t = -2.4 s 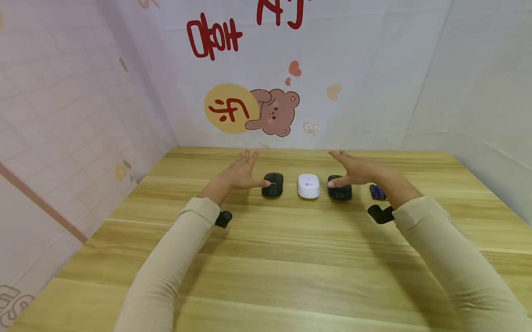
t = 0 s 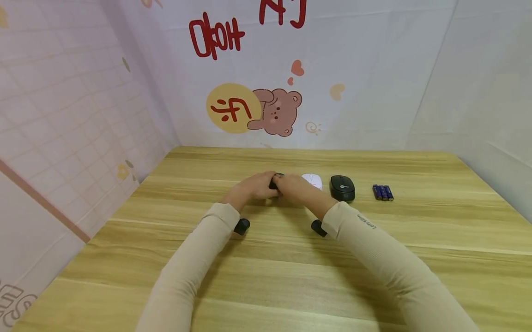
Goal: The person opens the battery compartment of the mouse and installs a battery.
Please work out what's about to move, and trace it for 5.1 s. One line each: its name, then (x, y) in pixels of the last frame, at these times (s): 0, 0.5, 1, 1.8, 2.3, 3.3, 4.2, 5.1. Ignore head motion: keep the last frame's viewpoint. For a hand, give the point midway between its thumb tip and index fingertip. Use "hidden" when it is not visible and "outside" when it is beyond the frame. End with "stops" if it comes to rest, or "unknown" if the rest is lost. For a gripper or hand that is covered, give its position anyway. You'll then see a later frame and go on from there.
black wireless mouse: (276, 182) (276, 184) (276, 183) (280, 171) (281, 173) (288, 180) stops
left hand: (281, 185) (278, 187) (274, 183) (278, 170) (280, 164) (289, 170) stops
right hand: (277, 190) (280, 191) (277, 187) (282, 167) (284, 164) (289, 167) (290, 168) (293, 166)

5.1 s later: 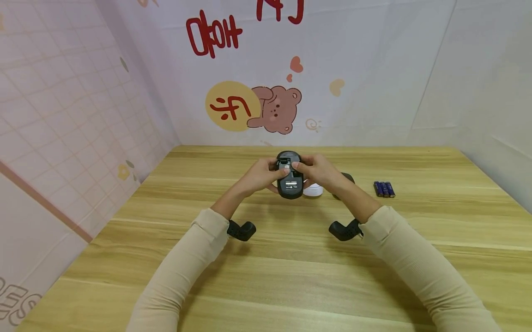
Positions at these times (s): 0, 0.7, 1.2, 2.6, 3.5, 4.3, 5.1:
black wireless mouse: (290, 177) (291, 178) (290, 179) (282, 175) (266, 159) stops
black battery cover: (289, 156) (291, 156) (292, 154) (298, 149) (272, 187) (272, 198) (273, 199)
left hand: (290, 168) (291, 170) (291, 169) (282, 164) (265, 148) stops
right hand: (292, 164) (293, 163) (293, 162) (301, 160) (276, 198) (274, 199) (277, 205)

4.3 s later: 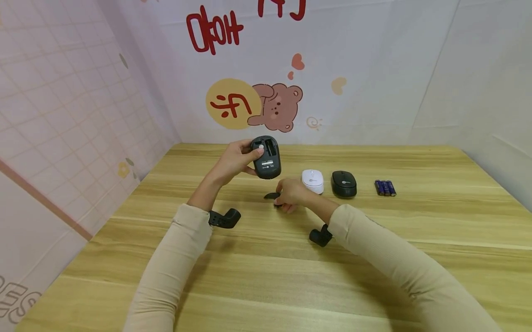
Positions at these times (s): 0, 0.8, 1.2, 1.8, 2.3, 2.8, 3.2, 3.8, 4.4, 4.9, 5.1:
black wireless mouse: (266, 158) (269, 159) (269, 161) (270, 160) (270, 160) (270, 162) (273, 163) (275, 162) (277, 164) (280, 164) (281, 164)
blue AA battery: (379, 188) (379, 188) (379, 188) (379, 188) (379, 188) (379, 188) (379, 186) (378, 165) (366, 156) (352, 154) (348, 152)
left hand: (264, 147) (267, 149) (267, 150) (268, 150) (269, 151) (268, 150) (272, 152) (273, 150) (276, 153) (279, 152) (280, 153)
right hand: (275, 198) (278, 204) (280, 195) (321, 158) (368, 164) (379, 183) (380, 188) (377, 167) (365, 157) (352, 152) (348, 149)

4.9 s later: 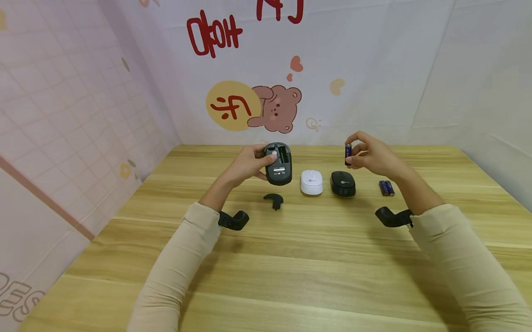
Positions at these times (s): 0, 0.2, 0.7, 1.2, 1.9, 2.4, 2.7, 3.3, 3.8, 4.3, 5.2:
black wireless mouse: (278, 164) (280, 164) (281, 166) (283, 168) (289, 173) (292, 178) stops
blue AA battery: (348, 154) (344, 152) (337, 149) (328, 151) (311, 151) (300, 157) (300, 160) (299, 167) stops
left hand: (277, 153) (279, 153) (281, 155) (283, 157) (290, 163) (294, 168) (295, 170) (294, 168) stops
right hand: (349, 152) (345, 150) (338, 145) (330, 145) (314, 145) (304, 148) unknown

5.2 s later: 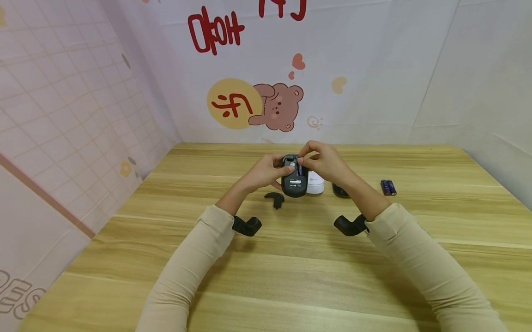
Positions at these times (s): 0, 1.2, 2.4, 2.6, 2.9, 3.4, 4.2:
black wireless mouse: (294, 176) (293, 176) (294, 176) (293, 175) (293, 175) (289, 174) (266, 185)
blue AA battery: (301, 168) (300, 168) (299, 166) (299, 166) (299, 166) (295, 165) (273, 178)
left hand: (296, 164) (295, 165) (296, 164) (294, 162) (295, 163) (289, 162) (265, 172)

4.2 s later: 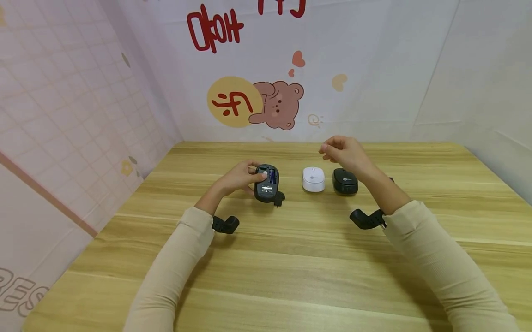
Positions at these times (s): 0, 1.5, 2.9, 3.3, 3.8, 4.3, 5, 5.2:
black wireless mouse: (266, 184) (249, 194) stops
blue AA battery: (273, 176) (255, 188) (255, 188) (255, 188) (255, 188) (255, 188) hidden hidden
white wireless mouse: (313, 179) (313, 179) (310, 178) (311, 179) (312, 179) (309, 166) (306, 163) (304, 164)
left hand: (266, 171) (248, 185) (312, 178) (314, 180) (312, 182) (305, 171) (303, 157) (300, 155)
right hand: (323, 148) (316, 158) (311, 180) (312, 182) (313, 181) (313, 165) (310, 152) (309, 151)

